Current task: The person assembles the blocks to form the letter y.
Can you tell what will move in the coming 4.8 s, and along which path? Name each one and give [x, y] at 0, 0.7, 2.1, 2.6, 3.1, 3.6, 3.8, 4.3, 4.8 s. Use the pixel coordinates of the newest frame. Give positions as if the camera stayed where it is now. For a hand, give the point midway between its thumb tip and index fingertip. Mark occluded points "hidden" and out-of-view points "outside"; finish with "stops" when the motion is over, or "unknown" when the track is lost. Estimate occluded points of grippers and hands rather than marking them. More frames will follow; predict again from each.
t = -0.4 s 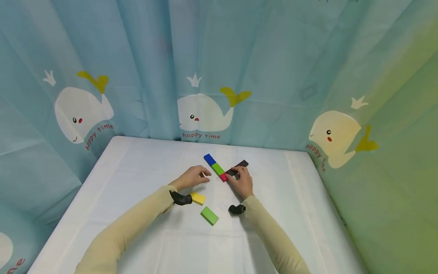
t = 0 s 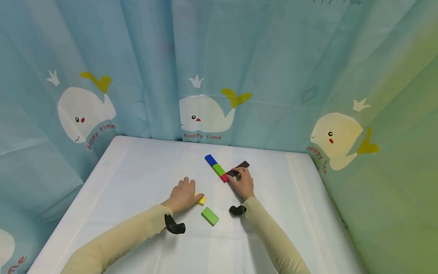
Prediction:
yellow block: [202, 200] [203, 197] [216, 183] stops
left hand: [206, 192] [212, 196] [222, 184] [224, 184] [224, 184] [224, 184] [225, 184] [225, 184] [216, 187]

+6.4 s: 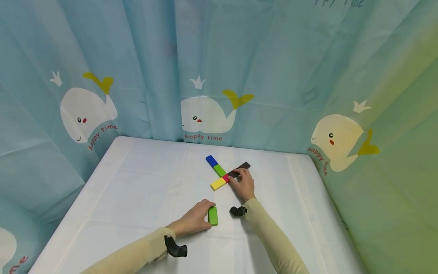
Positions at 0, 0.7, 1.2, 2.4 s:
green block: [213, 216] [199, 196] [204, 194] [207, 191]
left hand: [222, 216] [209, 197] [211, 194] [215, 192]

